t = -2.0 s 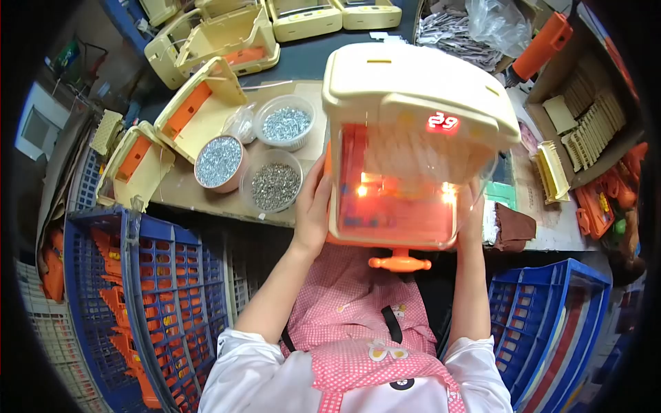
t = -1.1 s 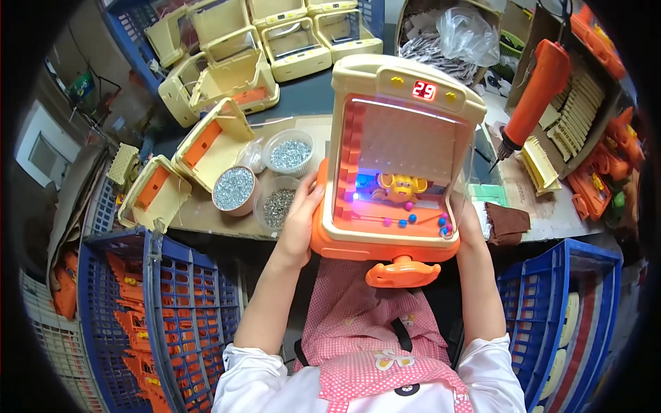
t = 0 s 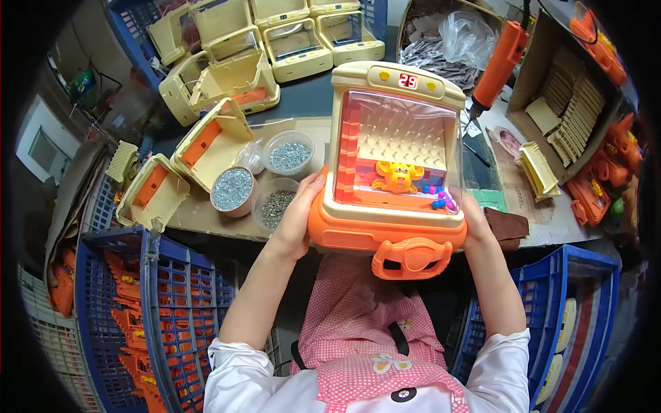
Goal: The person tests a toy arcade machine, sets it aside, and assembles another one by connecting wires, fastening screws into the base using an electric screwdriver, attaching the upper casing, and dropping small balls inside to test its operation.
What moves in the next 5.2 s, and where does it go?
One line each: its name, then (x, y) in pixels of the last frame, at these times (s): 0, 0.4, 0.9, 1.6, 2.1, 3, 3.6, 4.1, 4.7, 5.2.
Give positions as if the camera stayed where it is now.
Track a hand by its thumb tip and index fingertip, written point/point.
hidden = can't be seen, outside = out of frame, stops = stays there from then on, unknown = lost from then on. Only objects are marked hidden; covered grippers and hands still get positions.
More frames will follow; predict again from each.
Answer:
cream and orange toy arcade machine: (393, 168) (389, 166) (382, 160) (405, 172) (395, 167) (384, 168) (397, 167) (387, 164) (394, 170) (386, 180)
bunch of small pink and blue balls: (439, 197) (436, 196) (408, 214) (373, 236) (373, 233) (360, 231) (366, 231) (365, 229) (367, 236) (363, 246)
left hand: (317, 176)/(330, 171) (312, 179)/(328, 172) (311, 180)/(326, 174) (324, 186)/(328, 172) (325, 184)/(332, 173) (316, 186)/(333, 178) (326, 186)/(332, 178) (328, 205)/(323, 185) (336, 209)/(326, 183) (312, 193)/(329, 195)
right hand: (445, 185)/(426, 187) (445, 181)/(425, 181) (456, 173)/(451, 153) (454, 184)/(442, 183) (454, 164)/(428, 161) (447, 157)/(414, 153) (448, 174)/(434, 171) (430, 150)/(425, 146) (431, 171)/(430, 156) (434, 198)/(430, 187)

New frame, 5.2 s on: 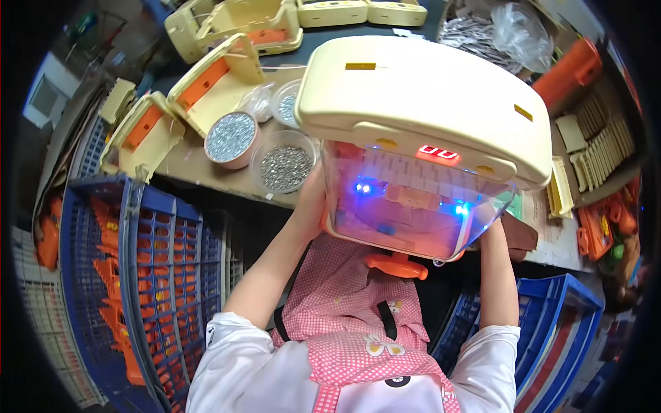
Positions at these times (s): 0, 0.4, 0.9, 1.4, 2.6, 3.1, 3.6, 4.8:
cream and orange toy arcade machine: (411, 157) (402, 146) (398, 99) (374, 89) (421, 153) (427, 147) (431, 147) (430, 141)
bunch of small pink and blue balls: (372, 225) (362, 221) (364, 174) (321, 157) (387, 223) (386, 212) (389, 211) (389, 202)
left hand: (325, 156)/(344, 161) (323, 166)/(338, 171) (319, 126)/(342, 129) (302, 117)/(324, 116) (349, 172)/(357, 154) (370, 242)/(346, 166) (371, 242)/(344, 164) (369, 233)/(347, 155)
right hand: (456, 187)/(453, 174) (438, 190)/(443, 164) (425, 199)/(443, 157) (455, 191)/(443, 186) (461, 110)/(450, 99) (481, 192)/(473, 174) (477, 203)/(469, 184) (509, 118)/(516, 86)

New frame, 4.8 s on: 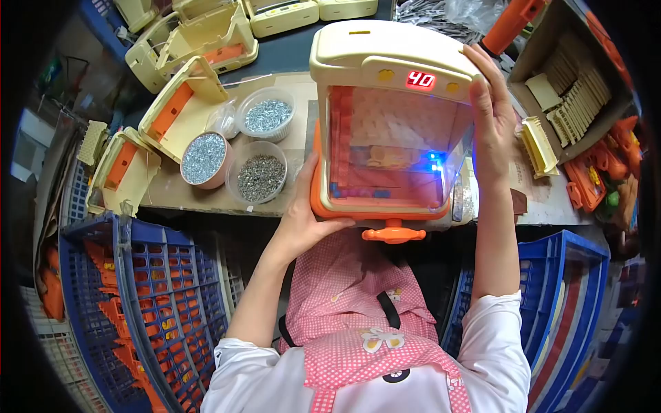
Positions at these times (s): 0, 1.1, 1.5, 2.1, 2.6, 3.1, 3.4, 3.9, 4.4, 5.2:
right hand: (464, 85)/(466, 52) (488, 86)/(478, 59) (484, 89)/(480, 59) (492, 92)/(476, 56) (492, 89)/(476, 53) (488, 87)/(476, 54) (489, 91)/(478, 58) stops

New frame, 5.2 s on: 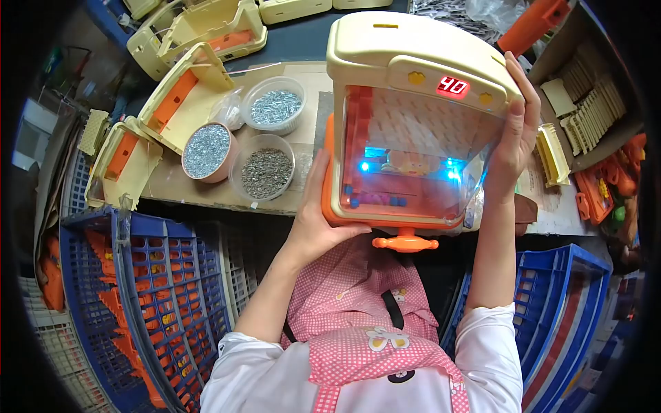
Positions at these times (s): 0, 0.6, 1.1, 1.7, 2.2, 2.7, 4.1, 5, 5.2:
right hand: (518, 105)/(511, 65) (518, 104)/(511, 65) (519, 103)/(511, 64) (518, 106)/(511, 66) (523, 86)/(501, 58) (522, 89)/(505, 60) (480, 103)/(502, 59) (463, 163)/(459, 144) (475, 156)/(469, 135)

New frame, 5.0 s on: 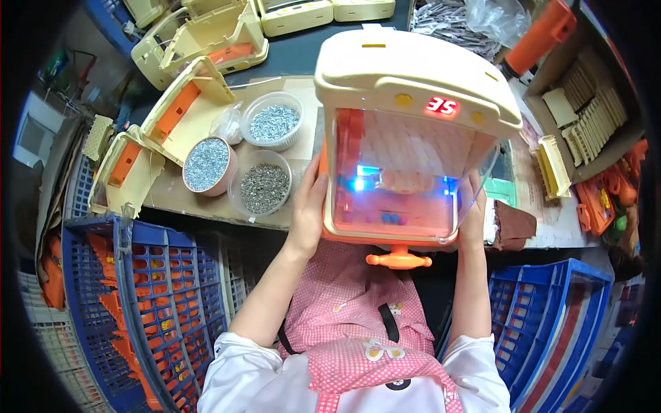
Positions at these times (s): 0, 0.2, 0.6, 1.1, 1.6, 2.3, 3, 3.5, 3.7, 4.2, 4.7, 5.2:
cream and orange toy arcade machine: (404, 142) (412, 132) (435, 137) (433, 140) (432, 156) (455, 200) (440, 193) (422, 167) (455, 198) (425, 170) (297, 82) (299, 109)
bunch of small pink and blue balls: (372, 217) (367, 219) (424, 216) (423, 204) hidden hidden hidden hidden hidden hidden hidden hidden
left hand: (320, 178)/(324, 159) (313, 166)/(312, 140) (334, 154)/(326, 118) (335, 153)/(341, 135) (367, 217)/(306, 130) (391, 293)/(313, 226) (358, 276)/(288, 216) (343, 245)/(294, 185) (390, 278)/(311, 198) (328, 219)/(289, 160) (195, 169)/(226, 141) (221, 192)/(242, 180)
right hand: (460, 179)/(456, 160) (471, 174)/(465, 152) (437, 174)/(415, 162) (420, 158)/(418, 132) (459, 163)/(434, 142) (458, 169)/(429, 134) (465, 206)/(427, 158) (441, 150)/(417, 118) (472, 197)/(437, 144) (427, 144)/(401, 117) (483, 150)/(477, 157) (478, 141)/(485, 135)

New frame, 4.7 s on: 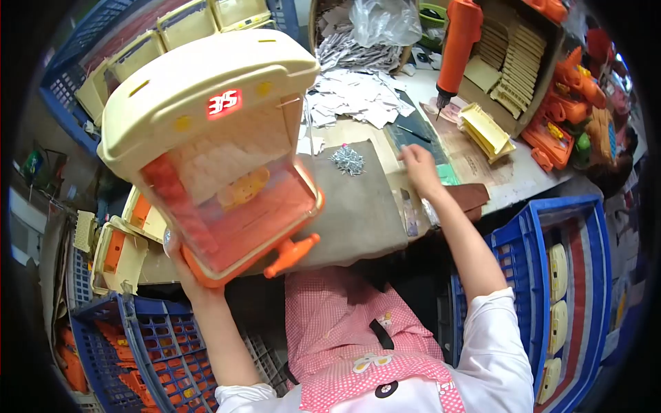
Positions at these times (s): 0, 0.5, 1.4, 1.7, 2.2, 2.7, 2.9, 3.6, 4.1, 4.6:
cream and orange toy arcade machine: (222, 155) (232, 174) (263, 314) (304, 303) (299, 295) (299, 292) (299, 292) (293, 288) (296, 293) (273, 302)
blue battery pack with wire: hidden hidden (327, 378) (348, 356) (332, 350) (366, 291) (367, 275) (369, 227) (370, 201) (370, 201)
left hand: (169, 236)/(186, 212) (193, 251)/(206, 239) (125, 310)/(142, 203) (223, 268)/(233, 247) (294, 303)/(308, 292) (306, 285)/(306, 275) (308, 290)/(307, 280) (299, 291)/(294, 283) (271, 322)/(244, 280) (212, 333)/(206, 304)
right hand: (402, 147)/(400, 157) (399, 142)/(404, 134) (463, 272)/(410, 99) (358, 239)/(346, 224) (349, 235)/(345, 216) (326, 285)/(316, 266) (331, 287)/(319, 277) (365, 197)/(356, 189) (341, 267)/(333, 225) (323, 312)/(312, 246)

